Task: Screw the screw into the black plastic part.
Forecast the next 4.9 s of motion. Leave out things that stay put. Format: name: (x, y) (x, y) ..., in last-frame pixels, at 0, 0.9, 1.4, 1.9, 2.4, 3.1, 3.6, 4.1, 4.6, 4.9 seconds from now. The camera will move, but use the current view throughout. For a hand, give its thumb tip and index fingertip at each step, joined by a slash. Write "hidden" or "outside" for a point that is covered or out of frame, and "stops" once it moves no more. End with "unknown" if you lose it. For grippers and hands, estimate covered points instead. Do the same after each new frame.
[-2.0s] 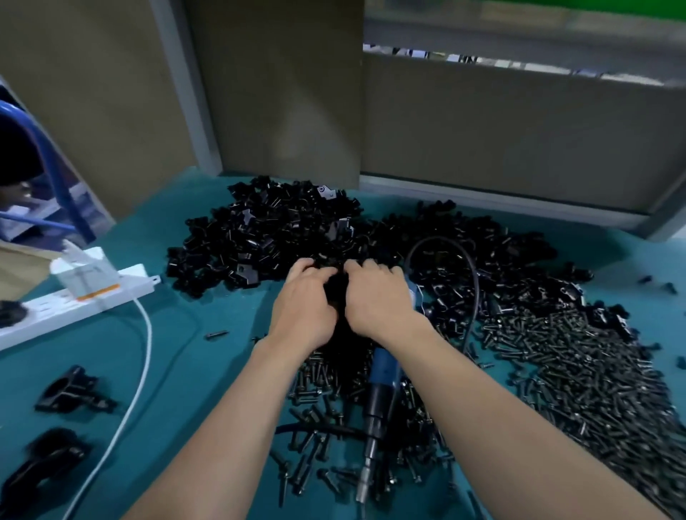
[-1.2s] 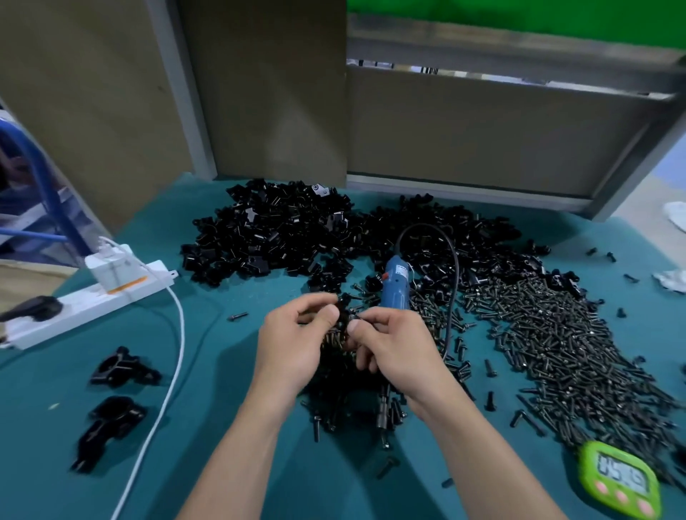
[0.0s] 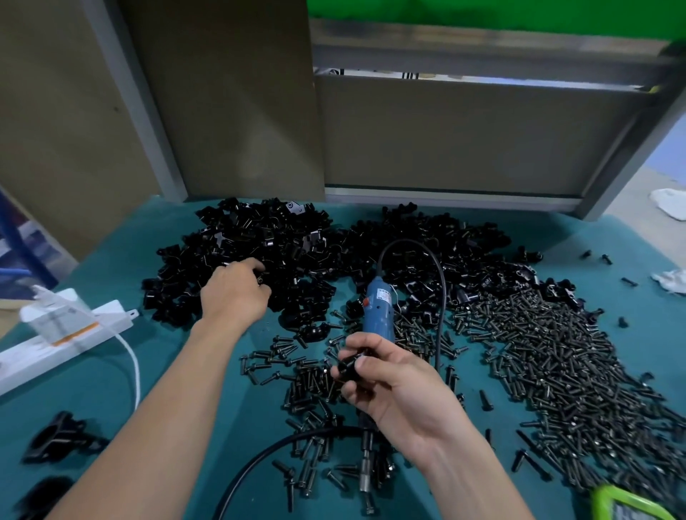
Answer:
black plastic clamp half: (352, 367) (359, 394) (356, 343) (361, 343) (353, 331) (340, 367) (345, 353) (344, 347) (361, 346) (364, 350)
black plastic clamp half: hidden (251, 291) (335, 329) (348, 333) (341, 329) (333, 372) (333, 365) (330, 360) (349, 344) (354, 343)
left hand: (259, 283)/(260, 267) (267, 285)/(278, 286) (328, 315)/(341, 314) (346, 332)/(346, 313) (351, 338)/(371, 325) (330, 337)/(345, 352) (325, 325)/(349, 336) (326, 322)/(348, 357) (367, 354)/(358, 329) (367, 355)/(363, 324)
right hand: (349, 370)/(342, 346) (340, 374)/(345, 368) (339, 346)/(330, 356) (339, 351)/(340, 354) (355, 329)/(344, 352) (331, 342)/(334, 345) (332, 339)/(352, 334) (341, 360)/(330, 332) (349, 355)/(343, 348) (348, 366)/(345, 295)

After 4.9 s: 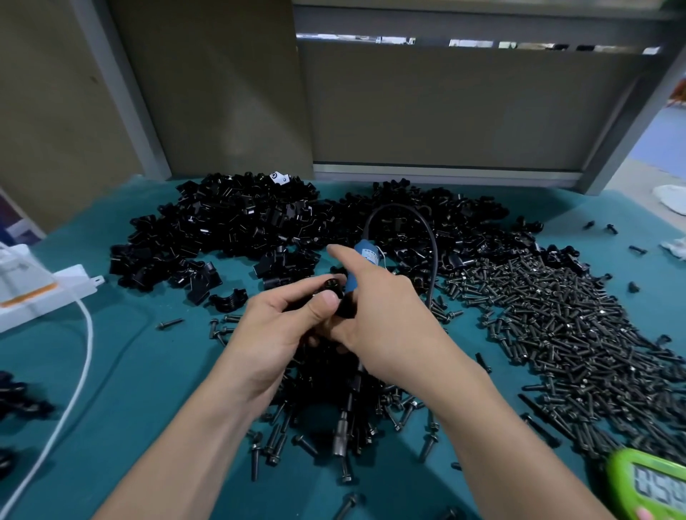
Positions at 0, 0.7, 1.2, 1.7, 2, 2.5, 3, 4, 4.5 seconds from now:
black plastic clamp half: (341, 297) (258, 273) (305, 301) (315, 309) (324, 309) (332, 303) (334, 301) (334, 298) (333, 295)
black plastic clamp half: (329, 289) (244, 286) (294, 309) (305, 317) (313, 320) (322, 312) (315, 299) (313, 295) (307, 293)
left hand: (338, 289)/(341, 270) (244, 248)/(267, 256) (299, 276)/(309, 274) (309, 280)/(319, 282) (316, 283)/(331, 278) (326, 286)/(342, 271) (335, 298)/(338, 264) (332, 294)/(335, 268) (331, 287)/(333, 261)
right hand: (324, 319)/(322, 242) (363, 356)/(358, 345) (347, 336)/(348, 337) (345, 291)/(343, 298) (335, 291)/(335, 298) (335, 278)/(337, 288) (338, 284)/(339, 277) (339, 290)/(347, 295) (342, 276)/(349, 296)

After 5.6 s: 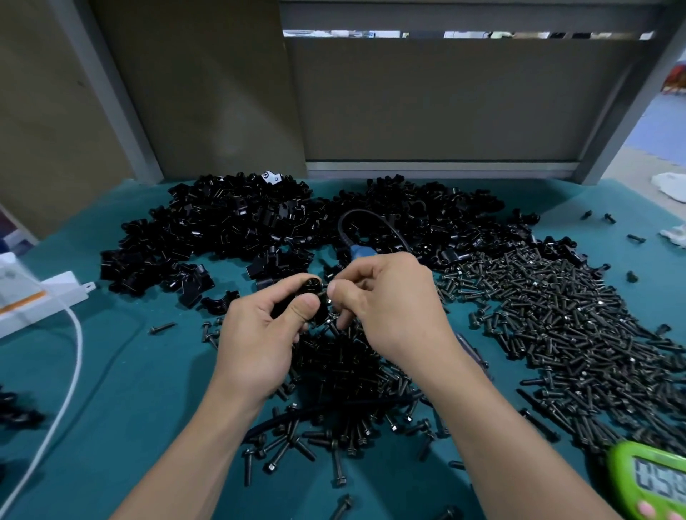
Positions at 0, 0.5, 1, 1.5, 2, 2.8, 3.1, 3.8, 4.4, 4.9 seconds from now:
black plastic clamp half: (318, 300) (320, 302) (323, 304) (327, 304) (331, 304) (322, 300) (325, 301) (322, 298) (326, 302) (330, 307)
black plastic clamp half: (296, 297) (297, 299) (303, 301) (304, 301) (306, 302) (303, 303) (305, 304) (303, 303) (305, 303) (307, 307)
dark metal screw: (326, 293) (326, 296) (329, 293) hidden hidden hidden hidden hidden hidden (339, 302)
left hand: (314, 294)/(313, 267) (316, 295)/(318, 274) (327, 293)/(324, 274) (323, 297)/(325, 274) (328, 302)/(329, 272) (321, 306)/(319, 278) (322, 307)/(324, 275) (322, 301)/(323, 278) (324, 308)/(326, 279) (325, 310)/(326, 282)
right hand: (331, 282)/(333, 300) (334, 292)/(329, 299) (334, 284)/(338, 311) (330, 276)/(348, 314) (338, 273)/(356, 319) (334, 292)/(329, 305) (328, 277)/(347, 315) (325, 283)/(337, 309) (333, 280)/(352, 322) (340, 311)/(359, 324)

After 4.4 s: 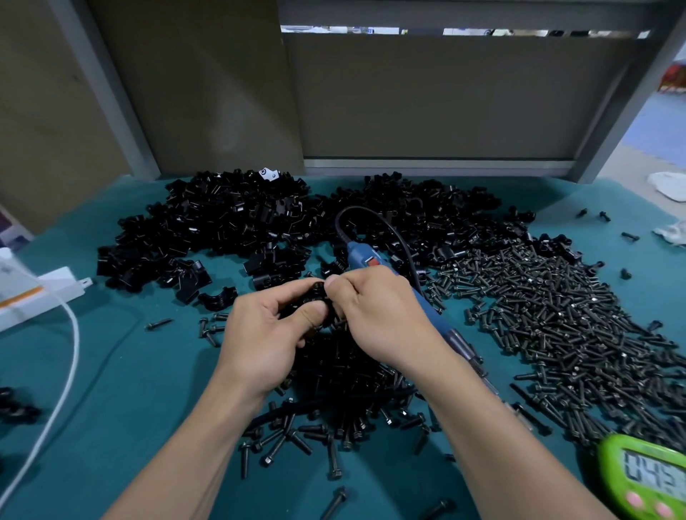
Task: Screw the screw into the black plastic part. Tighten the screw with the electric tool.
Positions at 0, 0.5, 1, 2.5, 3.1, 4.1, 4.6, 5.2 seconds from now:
blue electric screwdriver: (430, 313) (430, 313) (411, 299) (458, 261) (459, 263) (445, 265) stops
left hand: (321, 304)/(323, 275) (322, 306)/(323, 278) (307, 297)/(302, 270) (323, 308)/(319, 276) (322, 307)/(316, 277) (316, 308)/(309, 277) (328, 311)/(318, 272) (330, 320)/(324, 271)
right hand: (329, 276)/(349, 317) (337, 307)/(355, 320) (383, 311)/(422, 296) (454, 221)/(452, 231) (447, 230)/(461, 233) (434, 234)/(449, 236) (444, 232)/(459, 235) (440, 234)/(454, 236)

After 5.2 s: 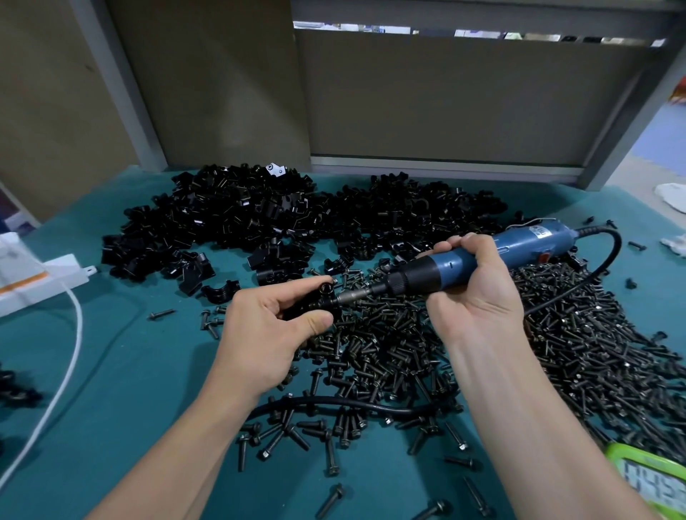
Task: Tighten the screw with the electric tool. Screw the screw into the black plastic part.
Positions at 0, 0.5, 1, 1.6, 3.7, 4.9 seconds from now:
blue electric screwdriver: (456, 266) (454, 265) (455, 264) (462, 265) (457, 292) (418, 309)
left hand: (332, 317)/(328, 268) (331, 319)/(324, 261) (333, 322)/(328, 267) (341, 317)/(335, 268) (376, 248)/(397, 243) (281, 277)/(269, 257)
right hand: (446, 235)/(460, 238) (446, 235)/(459, 238) (447, 232)/(461, 235) (455, 233)/(466, 229) (420, 267)/(417, 269) (426, 258)/(451, 262)

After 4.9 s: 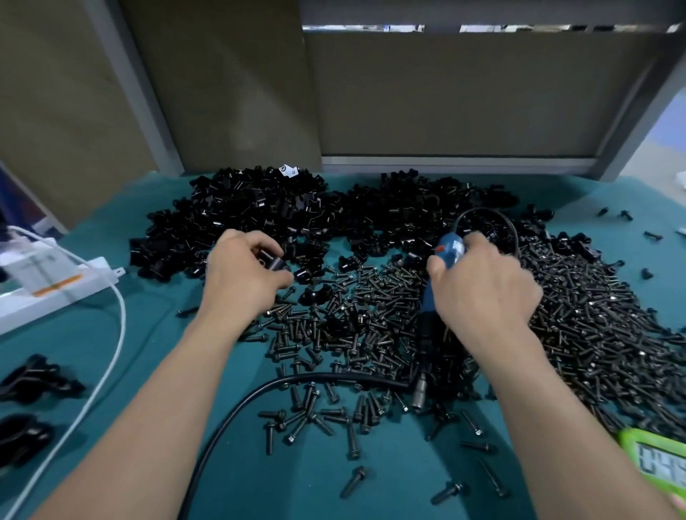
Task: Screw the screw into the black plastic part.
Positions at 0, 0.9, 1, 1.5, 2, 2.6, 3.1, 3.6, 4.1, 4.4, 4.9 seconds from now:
blue electric screwdriver: (433, 300) (439, 269) stops
black plastic clamp half: (272, 262) (297, 290) (305, 288) (359, 325) (352, 326) (347, 330) (349, 326) (353, 335) (357, 345) (358, 323) hidden
black plastic clamp half: hidden hidden hidden hidden hidden hidden (260, 242) (300, 257) (336, 293) (353, 281) (318, 299)
pile of black plastic parts: (238, 211) (238, 211) (238, 211) (238, 211) (238, 213) (267, 227) stops
left hand: (298, 274)/(287, 255) (316, 311)/(308, 280) (326, 305)/(317, 279) (358, 277)/(327, 232) (291, 218)/(252, 186) (221, 197)/(180, 183) (267, 249)/(274, 219) (278, 249)/(299, 237) (317, 281)/(339, 264) (315, 268)/(326, 251) (306, 278)/(317, 269)
right hand: (438, 253)/(463, 256) (356, 284)/(361, 275) (356, 288)/(357, 283) (353, 299)/(354, 306) (349, 303)/(348, 310) (344, 305)/(342, 311) (346, 301)/(342, 310) (365, 278)/(349, 268) (348, 323)/(360, 329) (352, 299)/(358, 315) (345, 308)/(340, 312)

